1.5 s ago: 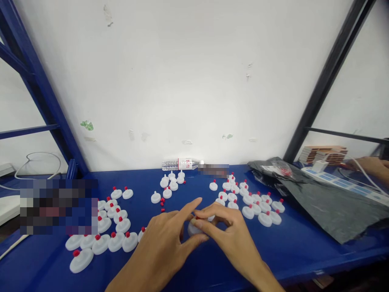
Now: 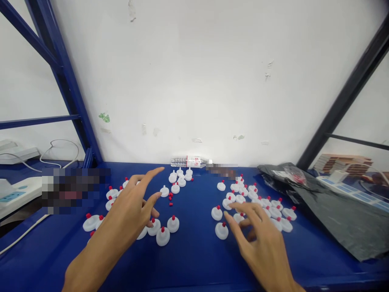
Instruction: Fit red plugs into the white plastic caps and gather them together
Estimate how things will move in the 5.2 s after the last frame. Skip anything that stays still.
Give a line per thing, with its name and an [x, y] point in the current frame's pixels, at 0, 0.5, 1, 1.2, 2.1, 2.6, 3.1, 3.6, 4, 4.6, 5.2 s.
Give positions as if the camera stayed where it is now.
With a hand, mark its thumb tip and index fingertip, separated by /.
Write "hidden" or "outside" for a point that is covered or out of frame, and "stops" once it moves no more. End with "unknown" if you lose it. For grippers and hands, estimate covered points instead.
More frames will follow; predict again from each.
white plastic cap: [188, 177] [188, 176] [174, 191] [172, 187] [166, 194] [173, 193] [173, 194] [174, 197] [175, 198] [166, 200] [195, 187]
red plug: [193, 179] hidden hidden hidden [193, 182] [199, 183] [191, 184] [178, 189] [176, 189] [168, 192] [195, 182]
left hand: [161, 190]/[162, 171] [168, 194]/[170, 191] [177, 195]/[177, 185] [174, 192]/[173, 188] [169, 199]/[164, 202] [174, 197]/[171, 200] [173, 198]/[170, 200] [173, 200]/[171, 203] [174, 201]/[170, 204] [175, 203]/[171, 204] [161, 187]/[166, 194]
right hand: [227, 216]/[226, 205] [187, 173]/[189, 170] [176, 185]/[177, 190] [181, 173]/[183, 179] [191, 184]/[193, 180] [197, 184]/[201, 183] [190, 186]/[194, 182] [180, 190]/[179, 187] [177, 192]/[176, 189] [173, 194]/[174, 192] [194, 181]/[196, 182]

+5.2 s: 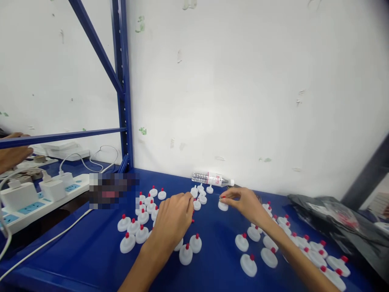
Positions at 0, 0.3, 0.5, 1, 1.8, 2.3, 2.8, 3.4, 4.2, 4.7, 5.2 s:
white plastic cap: [223, 205] [230, 210] stops
white plastic cap: [210, 189] [210, 189] [210, 189] [211, 189] [179, 194] [186, 197] [197, 203] [202, 206] [223, 222] stops
white plastic cap: [197, 205] [197, 205] [197, 205] [197, 205] [197, 205] [197, 205] [197, 205] [197, 205] [197, 205] [197, 205] [179, 196]
red plug: [222, 200] [230, 204] [230, 204] [231, 203] [233, 203] hidden hidden hidden hidden hidden hidden
red plug: [193, 221] [193, 221] [193, 221] [193, 221] [195, 219] [206, 196] [206, 195] [207, 199] [225, 216] stops
left hand: [189, 199]/[192, 207] [189, 200]/[191, 209] [190, 199]/[192, 209] [190, 198]/[193, 207] [183, 193]/[179, 187] [189, 199]/[188, 189] [198, 205]/[201, 196] [207, 211]/[206, 203] [181, 201]/[189, 197] [183, 198]/[188, 196] [185, 194]/[181, 189]
right hand: [220, 199]/[221, 200] [228, 206]/[229, 207] [225, 202]/[226, 197] [209, 184]/[211, 178] [196, 220]/[196, 215] [206, 197]/[205, 201] [208, 195]/[205, 199] [207, 199]/[205, 203] [217, 227]/[221, 225] [198, 199]/[197, 199] [197, 195]/[196, 199]

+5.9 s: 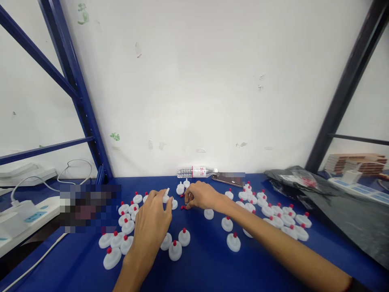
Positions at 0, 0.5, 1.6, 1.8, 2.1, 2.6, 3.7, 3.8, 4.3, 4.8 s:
white plastic cap: [165, 199] [171, 200] [189, 190] [201, 193] [205, 196] stops
white plastic cap: [189, 193] [189, 193] [189, 193] [189, 193] [189, 193] [189, 193] [169, 198] [169, 198] [172, 201] [176, 201]
red plug: [186, 207] [178, 187] [187, 182] [200, 186] [204, 190] [204, 191] hidden hidden hidden hidden
red plug: hidden [186, 207] [186, 207] [186, 207] [186, 207] [186, 207] [186, 208] [186, 207] [183, 187] [178, 193]
left hand: [168, 197]/[166, 191] [175, 199]/[172, 193] [182, 193]/[172, 180] [176, 193]/[174, 186] [175, 195]/[177, 193] [175, 195]/[178, 195] [174, 196]/[168, 191] [174, 197]/[168, 192] [175, 200]/[172, 193] [181, 198]/[180, 196]
right hand: [190, 209]/[188, 207] [179, 187]/[180, 188] [187, 187]/[187, 188] [197, 189]/[199, 190] [203, 194]/[203, 194] [194, 187]/[193, 185] [186, 210]/[186, 204] [188, 209]/[187, 208] [183, 189]/[183, 192] [179, 193]/[178, 197]

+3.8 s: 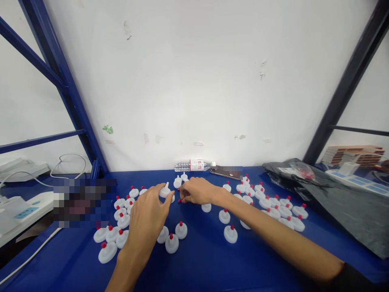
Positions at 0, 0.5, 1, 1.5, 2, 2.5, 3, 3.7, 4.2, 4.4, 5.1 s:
white plastic cap: [165, 192] [168, 195] [171, 195] [180, 192] [198, 199] [194, 196] stops
white plastic cap: [186, 181] [186, 181] [186, 181] [186, 181] [186, 181] [186, 182] [194, 179] [172, 184] [172, 193] [172, 195] [177, 198]
red plug: [182, 200] [179, 181] [174, 187] [180, 185] [198, 194] [195, 190] stops
red plug: [179, 201] [179, 201] [179, 201] hidden hidden hidden hidden hidden [181, 221] [182, 191] [178, 189]
left hand: [170, 191]/[164, 186] [171, 194]/[168, 187] [177, 192]/[176, 189] [185, 195]/[175, 174] [173, 188]/[176, 186] [172, 188]/[176, 186] [174, 189]/[177, 184] [175, 188]/[170, 186] [176, 192]/[169, 198] [177, 193]/[167, 200] [181, 197]/[171, 203]
right hand: [185, 203]/[184, 201] [179, 183]/[179, 186] [174, 187]/[174, 191] [178, 184]/[175, 192] [198, 196]/[196, 201] [187, 180]/[184, 178] [191, 179]/[190, 179] [187, 200]/[180, 201] [188, 218]/[185, 222] [189, 198]/[187, 201] [178, 192]/[177, 191]

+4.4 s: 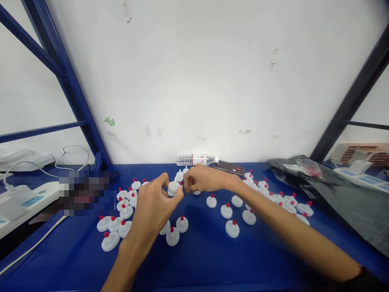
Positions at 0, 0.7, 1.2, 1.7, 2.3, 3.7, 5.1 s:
white plastic cap: [174, 188] [179, 192] [180, 192] [220, 189] [222, 194] stops
white plastic cap: [185, 170] [185, 170] [185, 170] [185, 170] [185, 170] [165, 182] [189, 165]
red plug: [184, 185] [179, 183] [180, 186] [219, 182] [223, 189] stops
red plug: hidden hidden hidden [187, 174] [187, 174] [188, 173] [190, 159]
left hand: [179, 187]/[168, 193] [182, 191]/[173, 196] [186, 192]/[174, 198] [179, 183]/[178, 193] [175, 182]/[173, 194] [171, 180]/[165, 177] [162, 175]/[161, 165]
right hand: [191, 192]/[188, 195] [180, 185]/[179, 185] [183, 189]/[180, 191] [220, 184]/[219, 187] [197, 165]/[197, 165] [184, 174]/[184, 171] [188, 163]/[188, 166]

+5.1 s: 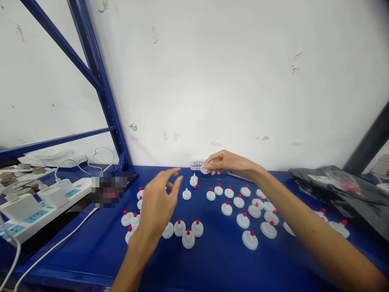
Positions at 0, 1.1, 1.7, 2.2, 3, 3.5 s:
white plastic cap: [205, 170] [220, 181] [220, 181] [220, 181] [220, 181] hidden
red plug: [206, 164] [221, 177] [221, 177] [221, 177] [221, 177] hidden
red plug: [198, 187] [198, 187] [196, 184] [194, 182] [182, 181] [179, 177]
left hand: [181, 177]/[179, 168] [114, 179]/[108, 177] [128, 177]/[126, 180] [158, 182]/[157, 185] stops
right hand: [205, 168]/[204, 170] [212, 165]/[217, 171] [183, 184]/[186, 192] [198, 185]/[198, 188] [186, 186]/[184, 193] [190, 169]/[190, 171]

